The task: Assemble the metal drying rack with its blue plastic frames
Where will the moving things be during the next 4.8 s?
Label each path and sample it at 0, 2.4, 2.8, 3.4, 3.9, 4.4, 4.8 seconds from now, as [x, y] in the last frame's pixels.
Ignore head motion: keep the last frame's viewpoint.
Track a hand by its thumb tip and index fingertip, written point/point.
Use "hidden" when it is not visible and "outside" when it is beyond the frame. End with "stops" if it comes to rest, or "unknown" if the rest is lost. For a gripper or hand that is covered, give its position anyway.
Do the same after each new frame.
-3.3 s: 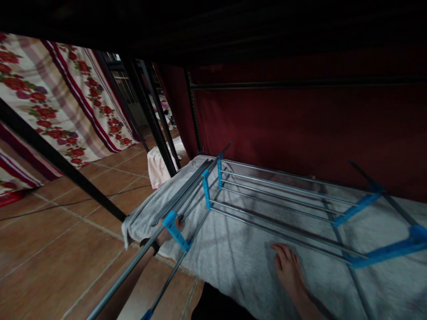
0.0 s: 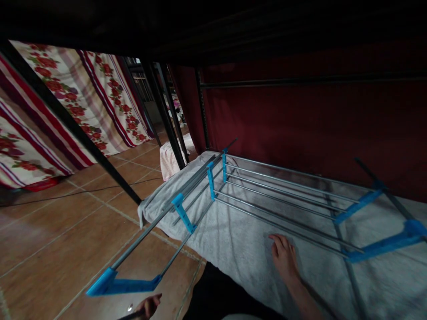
silver metal rod: hidden [251, 241] [255, 240] [262, 238] stops
right hand: [276, 246]/[270, 238] [296, 248]/[294, 249] [302, 248]/[299, 250] [295, 245]/[292, 244] stops

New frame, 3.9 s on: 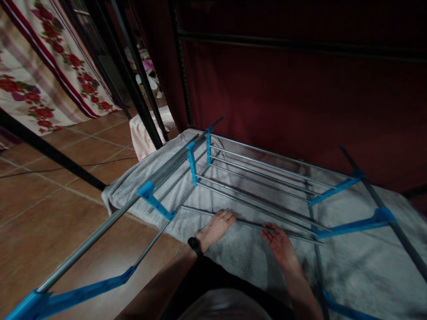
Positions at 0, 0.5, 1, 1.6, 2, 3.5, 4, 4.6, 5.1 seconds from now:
left hand: [229, 223]/[235, 222] [235, 225]/[237, 221] [237, 226]/[239, 221] [235, 228]/[240, 225] [233, 228]/[244, 223] [232, 225]/[244, 225] [234, 226]/[245, 225] [229, 227]/[241, 224] [244, 223]/[252, 220]

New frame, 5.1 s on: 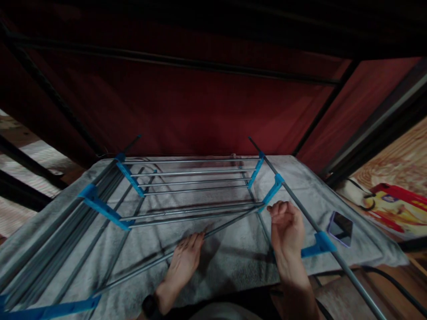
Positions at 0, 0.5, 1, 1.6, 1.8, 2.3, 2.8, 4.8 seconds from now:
silver metal rod: [197, 238] [195, 233] [196, 227] [194, 224] [193, 220] [193, 212] [194, 208] [197, 215]
left hand: [197, 245]/[205, 235] [202, 236]/[205, 226] [204, 227]/[209, 218] [202, 224]/[210, 214] [208, 221]/[210, 211] [209, 212]/[211, 205] [207, 208]/[212, 202] [209, 216]/[213, 205]
right hand: [288, 204]/[283, 215] [275, 208]/[279, 199] [269, 201]/[275, 191] [269, 201]/[274, 190] [269, 201]/[274, 191] [269, 203]/[274, 190] [269, 203]/[274, 190] [150, 225]/[138, 223]

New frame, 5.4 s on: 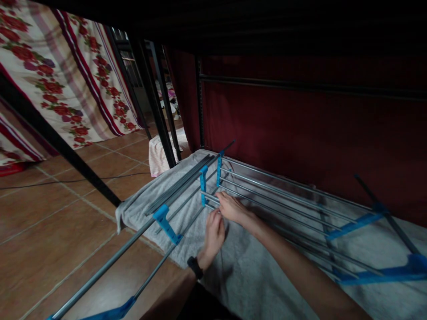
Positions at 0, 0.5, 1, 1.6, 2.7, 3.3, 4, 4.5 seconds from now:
left hand: [221, 222]/[226, 216] [197, 181]/[205, 184] unknown
right hand: [223, 203]/[216, 200] [212, 197]/[207, 188] [211, 196]/[204, 188] [205, 193]/[203, 187] [210, 190]/[205, 188] [208, 191]/[205, 189] [209, 190]/[212, 192] [210, 191]/[212, 194]

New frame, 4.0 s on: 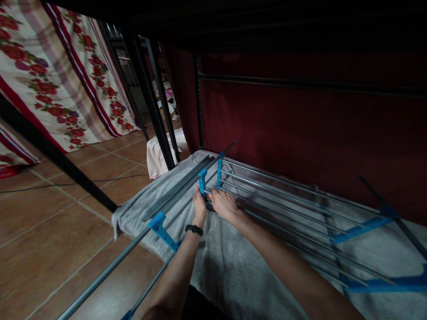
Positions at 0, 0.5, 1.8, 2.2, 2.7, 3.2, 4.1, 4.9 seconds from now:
left hand: [198, 187]/[202, 196] [197, 187]/[204, 196] [204, 188]/[207, 190] [207, 187]/[207, 187] [208, 184]/[206, 193] [208, 184]/[206, 192] [207, 197]/[204, 191] [205, 198]/[204, 196]
right hand: [210, 195]/[213, 196] [210, 195]/[213, 198] [239, 210]/[239, 207] [278, 231]/[280, 226] [282, 231]/[286, 235] stops

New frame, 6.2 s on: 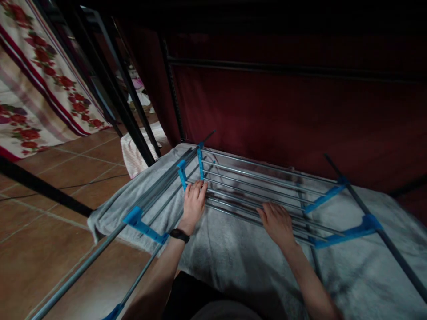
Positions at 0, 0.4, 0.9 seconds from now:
left hand: [202, 197]/[208, 184] [223, 199]/[223, 191] [224, 197]/[219, 197]
right hand: [259, 210]/[263, 213] [276, 216]/[277, 210] [295, 223]/[301, 221]

